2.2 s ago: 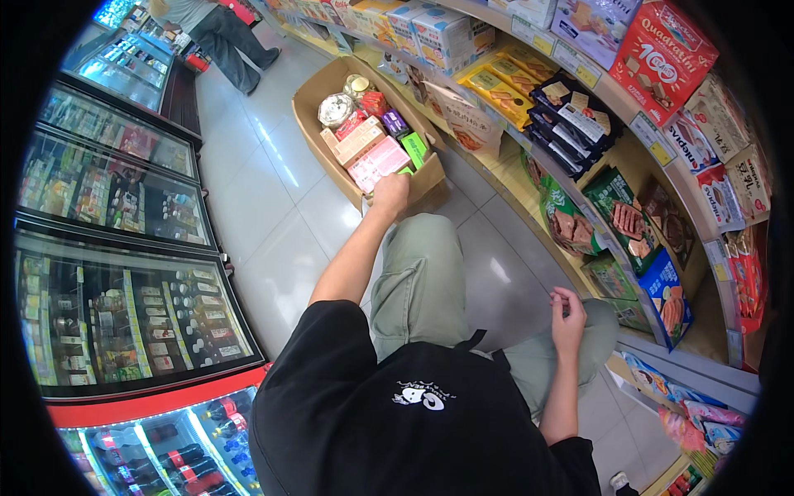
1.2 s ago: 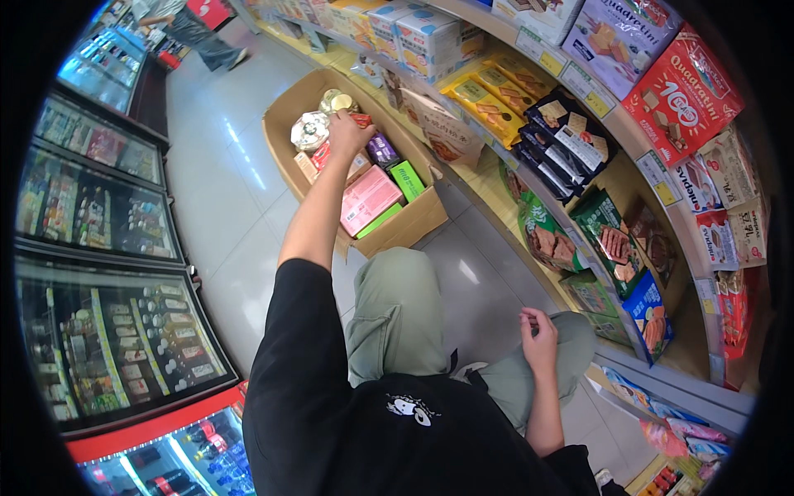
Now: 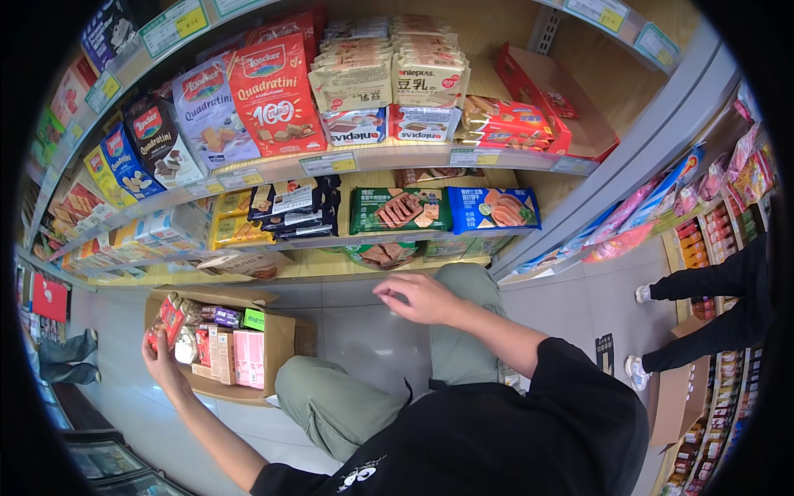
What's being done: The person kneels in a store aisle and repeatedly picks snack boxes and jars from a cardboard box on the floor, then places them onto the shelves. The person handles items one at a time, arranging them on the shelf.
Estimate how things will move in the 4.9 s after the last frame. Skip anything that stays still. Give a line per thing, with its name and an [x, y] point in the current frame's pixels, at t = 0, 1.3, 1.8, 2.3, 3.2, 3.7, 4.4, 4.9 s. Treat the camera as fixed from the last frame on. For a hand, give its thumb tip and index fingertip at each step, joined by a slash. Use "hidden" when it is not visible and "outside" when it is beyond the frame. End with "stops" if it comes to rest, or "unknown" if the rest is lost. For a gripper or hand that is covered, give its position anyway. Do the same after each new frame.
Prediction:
bunch of red and gold wafer packs: [167, 322] [450, 275] [440, 280] [456, 258] [526, 54] [504, 49] [497, 67] [490, 73]
left hand: [158, 333]/[151, 329] [430, 306]/[418, 269] [442, 305]/[423, 259] [470, 298]/[433, 237] [510, 191]/[513, 140] [501, 184]/[506, 135] stops
right hand: [387, 301]/[380, 293] [473, 269]/[462, 249] [467, 272]/[450, 264] [480, 299]/[468, 225] [527, 73]/[549, 40] [511, 63]/[509, 25] [515, 92]/[500, 51] [513, 92]/[488, 55]

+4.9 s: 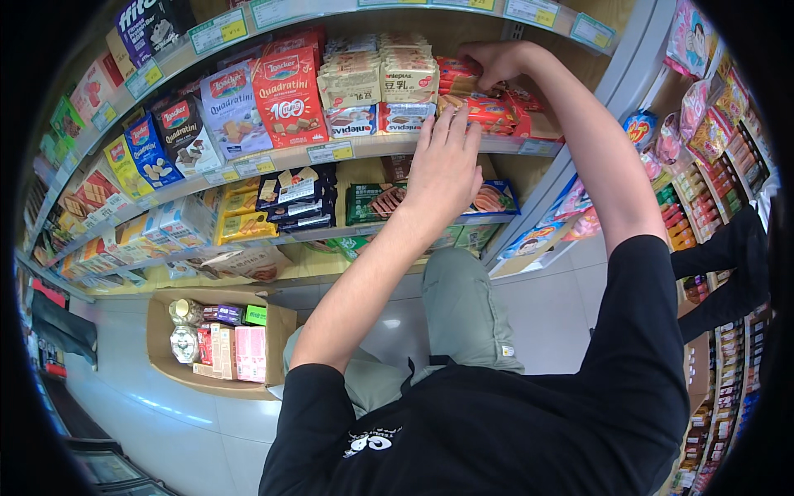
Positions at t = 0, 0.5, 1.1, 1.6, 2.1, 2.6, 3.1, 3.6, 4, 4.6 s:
red Loacker wafer pack: [205, 345] [205, 345] [205, 345] [205, 345] [205, 345] [205, 345] [213, 345] [214, 346] [212, 345] [214, 322]
left hand: [476, 168]/[475, 124] [476, 167]/[475, 122] [476, 170]/[488, 123] [472, 173]/[493, 133] [476, 184]/[492, 139] [293, 286]/[287, 272] [215, 341]/[207, 344] [218, 346]/[213, 328] [214, 346]/[203, 327] [200, 322]/[192, 310]
right hand: [483, 92]/[461, 62] [479, 96]/[457, 72] [449, 87]/[454, 87] [434, 74]/[456, 93] [441, 62]/[450, 83] [471, 227]/[464, 212] [436, 289]/[430, 285] [450, 303]/[446, 299] [459, 306]/[455, 301] [402, 302]/[398, 299]

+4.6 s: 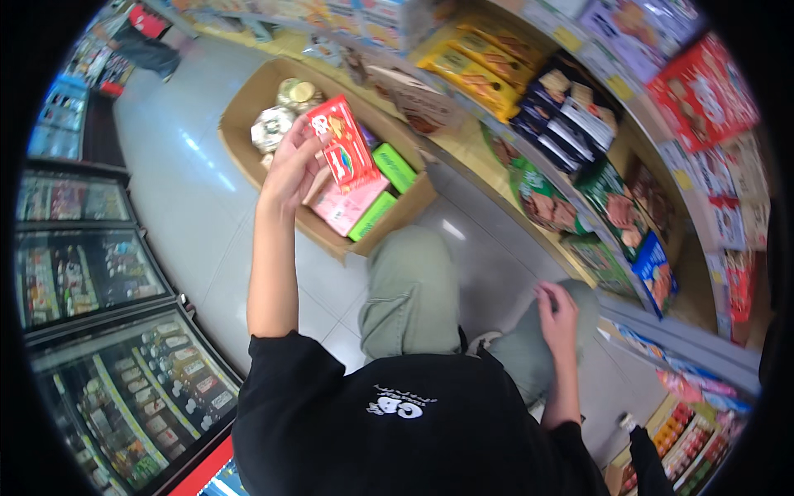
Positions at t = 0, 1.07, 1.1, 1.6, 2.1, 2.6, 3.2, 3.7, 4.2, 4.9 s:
red Loacker wafer pack: [342, 144] [569, 289] [570, 291] [614, 303] [603, 284] [345, 145] [350, 173] [461, 164] [767, 326] [744, 265]
left hand: [327, 134]/[324, 111] [570, 287]/[574, 260] [573, 290]/[578, 261] [616, 309]/[627, 274] [588, 308]/[597, 259] [360, 170]/[335, 146] [352, 193]/[344, 155] [461, 205]/[461, 139] unknown
right hand: [542, 292]/[540, 284] [563, 285]/[565, 266] [566, 286]/[569, 267] [596, 309]/[611, 285] [554, 311]/[591, 282] [537, 317]/[554, 284] [534, 324]/[545, 299] [543, 316]/[548, 297] [548, 314]/[551, 298] [557, 329]/[561, 313]

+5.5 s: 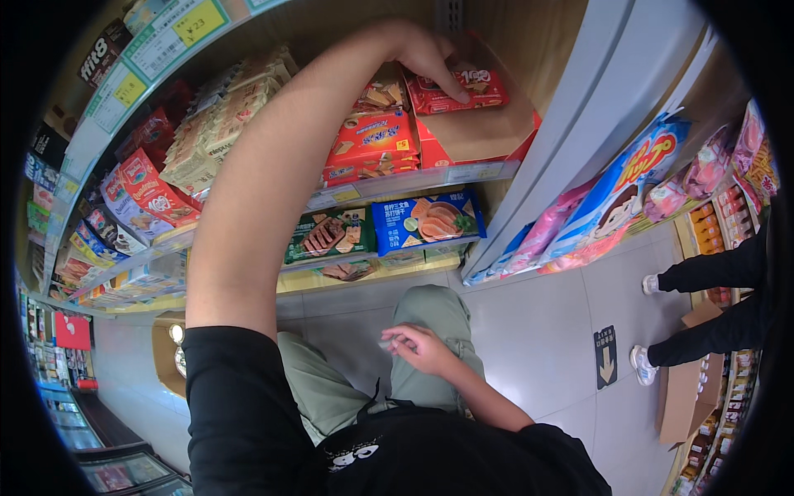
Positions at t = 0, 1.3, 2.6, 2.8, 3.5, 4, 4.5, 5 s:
left hand: [464, 110]/[461, 76] [456, 108]/[484, 64] [458, 109]/[471, 69] [458, 114]/[471, 67] [446, 136]/[444, 58] [182, 371]/[187, 365] [210, 353]/[201, 356] [256, 364]/[239, 360]
right hand: [397, 347]/[385, 334] [399, 342]/[388, 332] [400, 340]/[390, 331] [400, 340]/[390, 331] [400, 337]/[390, 327] [405, 330]/[396, 322] [413, 329]/[408, 320] [406, 331]/[401, 322]

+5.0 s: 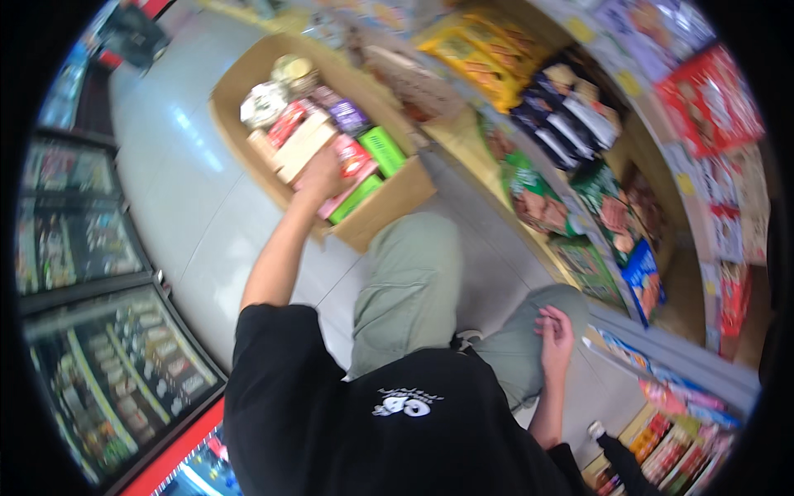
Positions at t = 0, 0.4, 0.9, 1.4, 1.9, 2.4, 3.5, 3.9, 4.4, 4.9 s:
red Loacker wafer pack: [349, 157] [327, 129] [649, 331] [716, 401] [741, 397] [758, 314] [737, 292] [734, 293] [729, 287] [728, 286]
left hand: [353, 181]/[334, 159] [326, 133]/[322, 126] [593, 298]/[610, 262] [751, 362]/[753, 339] [739, 368]/[747, 354] [756, 303]/[762, 287] [736, 284]/[743, 274] [734, 286]/[745, 273] [732, 282]/[742, 269] [731, 285]/[741, 267]
right hand: [546, 319]/[547, 307] [537, 319]/[538, 307] [620, 367]/[640, 347] [695, 385]/[722, 377] [700, 397]/[722, 425] [560, 346]/[578, 336] [557, 342]/[568, 334] stops

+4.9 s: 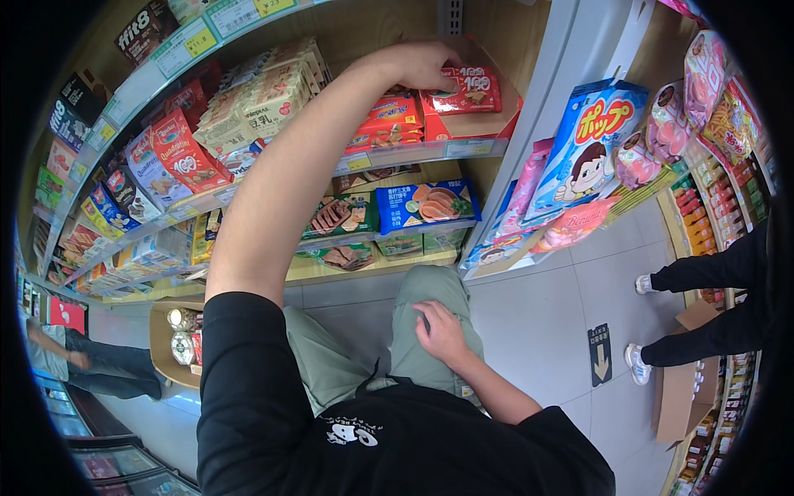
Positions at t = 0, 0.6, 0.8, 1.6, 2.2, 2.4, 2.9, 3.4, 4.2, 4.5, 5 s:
red Loacker wafer pack: [193, 348] [193, 348] [193, 348] [211, 339] [214, 335] [216, 335] [182, 339] [195, 332] [384, 140] [434, 59] [464, 54]
left hand: [455, 90]/[456, 65] [354, 222]/[352, 213] [216, 288]/[216, 284] [216, 347]/[201, 342] [213, 349]/[204, 341] [213, 351]/[207, 344] [189, 339]/[187, 340] [179, 334]/[190, 314] [369, 172]/[373, 104] [433, 69]/[434, 36] [466, 59]/[465, 37]
right hand: [422, 320]/[417, 308] [425, 315]/[419, 304] [427, 314]/[421, 303] [445, 326]/[442, 314] [431, 325]/[429, 316] [433, 327]/[431, 318] [427, 327]/[421, 317] [409, 328]/[403, 318] [411, 327]/[407, 318] stops

